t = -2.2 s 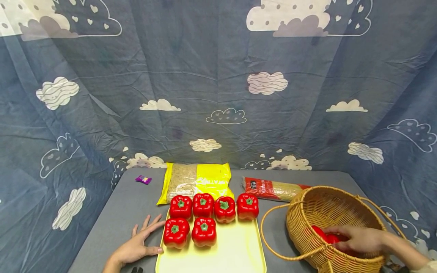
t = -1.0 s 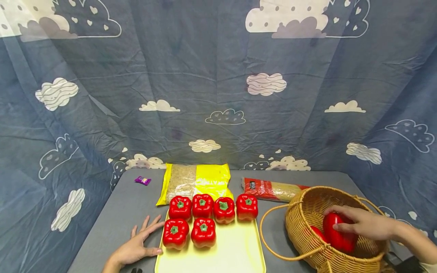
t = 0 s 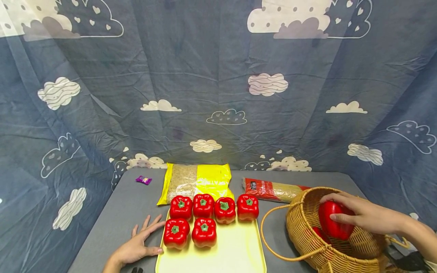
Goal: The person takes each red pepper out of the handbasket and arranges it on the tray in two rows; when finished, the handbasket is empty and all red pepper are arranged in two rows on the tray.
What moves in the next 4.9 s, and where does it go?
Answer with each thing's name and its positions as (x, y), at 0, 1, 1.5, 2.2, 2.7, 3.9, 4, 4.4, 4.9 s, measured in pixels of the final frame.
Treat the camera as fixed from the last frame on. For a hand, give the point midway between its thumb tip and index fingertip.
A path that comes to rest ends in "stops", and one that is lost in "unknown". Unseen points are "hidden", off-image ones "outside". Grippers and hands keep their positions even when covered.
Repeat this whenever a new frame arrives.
red bell pepper: (336, 220) (327, 210) (317, 210) (304, 211) (291, 210) (257, 215) (254, 216) (244, 220) (237, 226)
right hand: (330, 209) (321, 200) (309, 201) (296, 207) (285, 206) (251, 211) (249, 213) (240, 217) (233, 224)

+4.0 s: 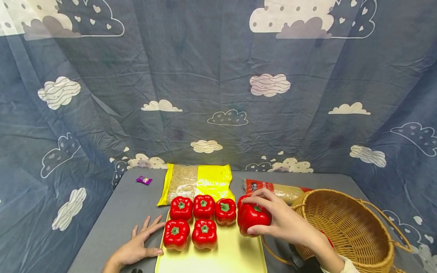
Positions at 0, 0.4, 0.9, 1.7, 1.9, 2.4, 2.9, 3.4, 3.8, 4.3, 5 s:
red bell pepper: (255, 218) (245, 222) (238, 228) (232, 228) (231, 229) (229, 232) (229, 233) (229, 234) (229, 235) (231, 238) (231, 234)
right hand: (250, 215) (240, 219) (234, 226) (229, 222) (227, 224) (226, 226) (226, 229) (226, 231) (226, 232) (230, 236) (229, 232)

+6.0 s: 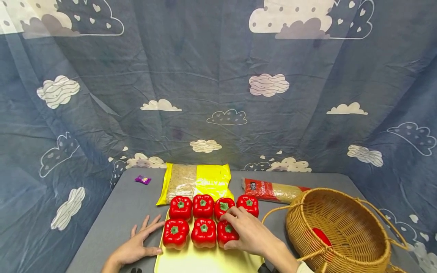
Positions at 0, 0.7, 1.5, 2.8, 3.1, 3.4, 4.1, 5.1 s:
red bell pepper: (322, 237) (322, 237) (322, 237) (322, 237) (322, 237) (321, 237) (324, 237) (326, 229)
right hand: (227, 233) (231, 232) (290, 207) unknown

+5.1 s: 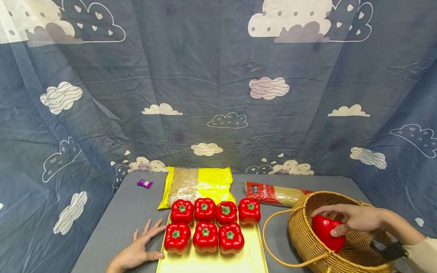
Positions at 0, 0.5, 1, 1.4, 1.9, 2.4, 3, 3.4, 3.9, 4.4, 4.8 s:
red bell pepper: (328, 233) (332, 233) (335, 232) (339, 230) (334, 225) (310, 219) (282, 216) (273, 219) (264, 219) (258, 221) (254, 222)
right hand: (327, 222) (332, 221) (335, 220) (339, 218) (333, 213) (311, 212) (279, 211) (271, 215) (262, 217) (256, 221) (252, 222)

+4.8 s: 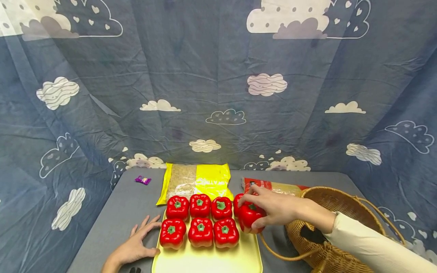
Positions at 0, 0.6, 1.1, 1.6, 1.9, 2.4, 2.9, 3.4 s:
red bell pepper: (252, 217) (247, 220) (246, 223) (246, 228) stops
right hand: (250, 217) (246, 219) (245, 222) (246, 226) stops

